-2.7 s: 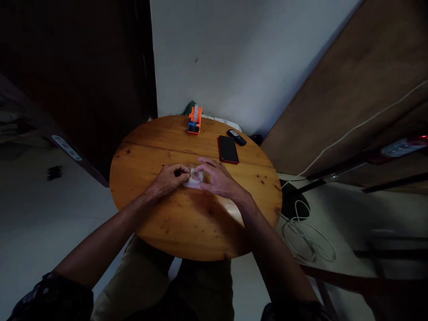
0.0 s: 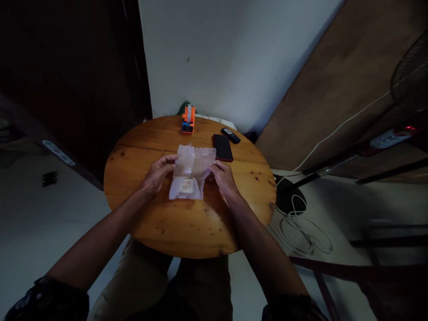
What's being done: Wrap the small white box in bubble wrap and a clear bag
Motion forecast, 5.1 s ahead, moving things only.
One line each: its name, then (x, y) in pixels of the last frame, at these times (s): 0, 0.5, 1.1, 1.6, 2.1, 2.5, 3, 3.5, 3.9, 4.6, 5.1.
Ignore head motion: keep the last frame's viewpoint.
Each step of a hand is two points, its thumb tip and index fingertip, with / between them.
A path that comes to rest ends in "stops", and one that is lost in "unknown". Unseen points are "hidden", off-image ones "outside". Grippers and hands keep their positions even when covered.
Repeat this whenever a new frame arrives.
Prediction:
small white box with red logo: (187, 187) (187, 187) (187, 187) (187, 187) (187, 187) (187, 187) (187, 187) (187, 187) (187, 187) (185, 184) (237, 179)
bubble wrap sheet: (191, 172) (188, 173) (185, 169) (187, 171) (180, 177) (182, 179) (182, 183) stops
left hand: (178, 167)/(178, 159) (174, 170)/(174, 168) (162, 161)/(161, 157) (183, 187)/(188, 177) (169, 225)/(175, 229) (171, 196)/(167, 198) (187, 226)/(194, 229) (196, 216)/(198, 218) (207, 212)/(213, 195) (220, 213)/(217, 195) (222, 214)/(216, 193)
right hand: (208, 164)/(208, 170) (207, 164)/(207, 169) (210, 163)/(208, 166) (209, 164)/(207, 163) (210, 164)/(207, 163) (210, 164)/(206, 162) (210, 163)/(207, 162) (209, 163)/(207, 164) (210, 165)/(210, 163) (186, 187)/(181, 172) (236, 182)/(235, 168)

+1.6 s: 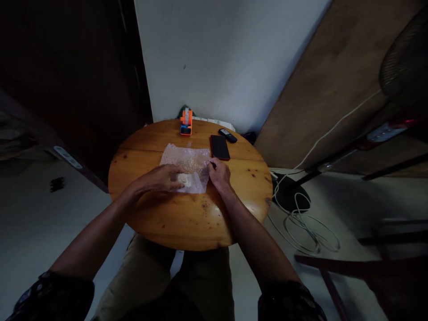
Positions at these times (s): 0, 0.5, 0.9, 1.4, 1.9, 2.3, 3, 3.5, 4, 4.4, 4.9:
small white box with red logo: (184, 180) (184, 180) (184, 180) (184, 180) (184, 180) (184, 180) (183, 181) (233, 175) stops
bubble wrap sheet: (186, 169) (179, 176) (181, 177) (181, 181) (180, 182) (179, 182) (177, 183) (179, 182) stops
left hand: (182, 184)/(187, 175) (170, 220)/(175, 223) (171, 193)/(168, 196) (187, 221)/(193, 223) (195, 212)/(198, 214) (205, 207)/(211, 191) (218, 208)/(215, 192) (220, 209)/(215, 190) (214, 210)/(217, 195) (181, 187)/(180, 173) (177, 188)/(174, 171)
right hand: (207, 162)/(205, 162) (208, 162)/(205, 162) (208, 162)/(204, 161) (208, 162)/(205, 161) (207, 162)/(205, 163) (208, 164)/(208, 162) (184, 184)/(180, 170) (233, 178)/(232, 166) (202, 178)/(196, 179) (199, 179)/(196, 174) (200, 177)/(198, 170)

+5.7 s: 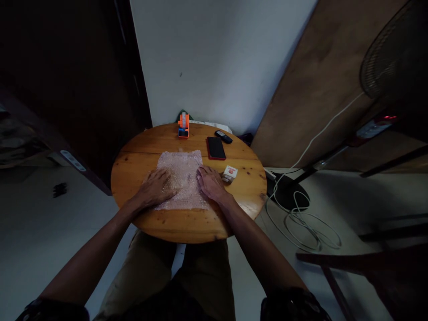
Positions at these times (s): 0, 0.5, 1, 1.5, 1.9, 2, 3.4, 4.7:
small white box with red logo: (229, 174) (229, 174) (229, 174) (221, 168) (183, 172) (183, 173) (180, 178) (180, 176)
bubble wrap sheet: (181, 180) (180, 178) (178, 179) (179, 181) (177, 180) (177, 181) (179, 181) (181, 170)
left hand: (176, 191)/(171, 174) (191, 201)/(189, 181) (208, 213)/(205, 192) (209, 217)/(206, 193) (210, 217)/(207, 191) (210, 217)/(208, 191) (172, 197)/(171, 177) (167, 178)/(169, 179)
right hand: (199, 175)/(196, 171) (200, 176)/(196, 170) (208, 174)/(201, 167) (217, 175)/(220, 166) (183, 179)/(182, 170) (183, 179)/(183, 170) (183, 186)/(180, 171) (187, 175)/(184, 167)

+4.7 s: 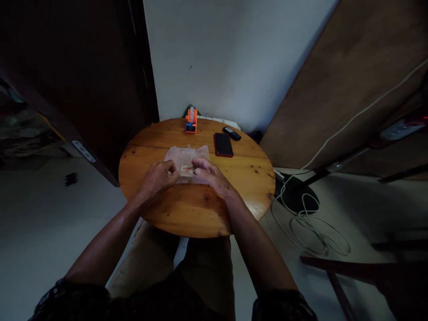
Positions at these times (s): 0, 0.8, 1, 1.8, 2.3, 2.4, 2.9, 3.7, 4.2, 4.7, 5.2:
left hand: (173, 172)/(175, 174) (186, 169)/(180, 171) (187, 170)/(181, 172) (185, 170)/(182, 173) (187, 171)/(183, 170) (187, 172)/(184, 169) (185, 171)/(185, 169) (166, 172)/(168, 166) (166, 177)/(161, 179) (171, 172)/(167, 174) (184, 170)/(180, 172)
right hand: (193, 171)/(190, 162) (193, 171)/(193, 174) (194, 172)/(195, 175) (194, 172)/(196, 175) (205, 170)/(208, 173) (210, 169)/(209, 170) (189, 182)/(184, 176) (185, 182)/(180, 176) (185, 180)/(181, 178) (186, 180)/(180, 177) (195, 179)/(186, 174)

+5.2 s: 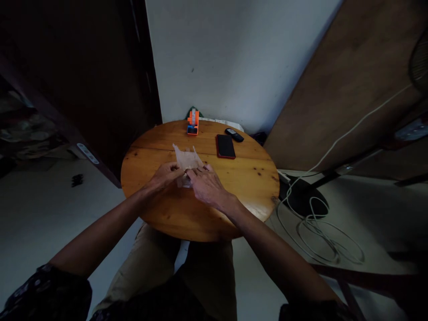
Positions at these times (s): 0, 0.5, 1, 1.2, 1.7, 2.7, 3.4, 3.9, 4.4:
bubble wrap sheet: (189, 166) (190, 166) (196, 169) (196, 169) (198, 167) (193, 168) (189, 167) stops
left hand: (184, 172)/(180, 174) (185, 176)/(189, 176) (189, 180)/(195, 176) (188, 180)/(195, 177) (190, 180)/(197, 175) (190, 181)/(197, 161) (189, 175)/(190, 169) (190, 178)/(190, 173) (187, 178)/(189, 176)
right hand: (195, 181)/(186, 176) (200, 179)/(190, 172) (206, 177)/(207, 171) (207, 177)/(212, 169) (208, 179)/(210, 167) (193, 168)/(198, 162) (190, 183)/(186, 162) (196, 179)/(190, 158) (194, 178)/(189, 156)

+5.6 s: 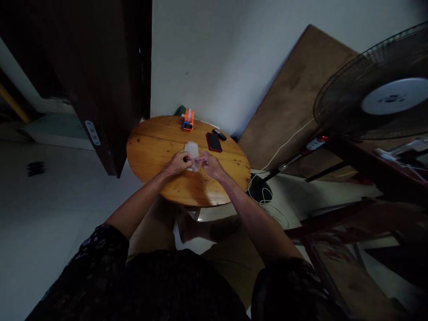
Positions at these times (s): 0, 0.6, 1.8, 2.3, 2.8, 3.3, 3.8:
bubble wrap sheet: (192, 156) (193, 155) (193, 154) (193, 163) (192, 166) (194, 161) (193, 160)
left hand: (190, 162)/(192, 162) (191, 163)/(193, 163) (189, 163)/(189, 162) (191, 164)/(191, 155) (189, 169)/(193, 160) (193, 162)/(192, 160) (197, 162)/(193, 151)
right hand: (198, 162)/(195, 152) (201, 155)/(202, 151) (194, 152)/(194, 150) (198, 163)/(193, 160) (196, 171)/(191, 164) (197, 161)/(195, 161) (196, 154)/(195, 157)

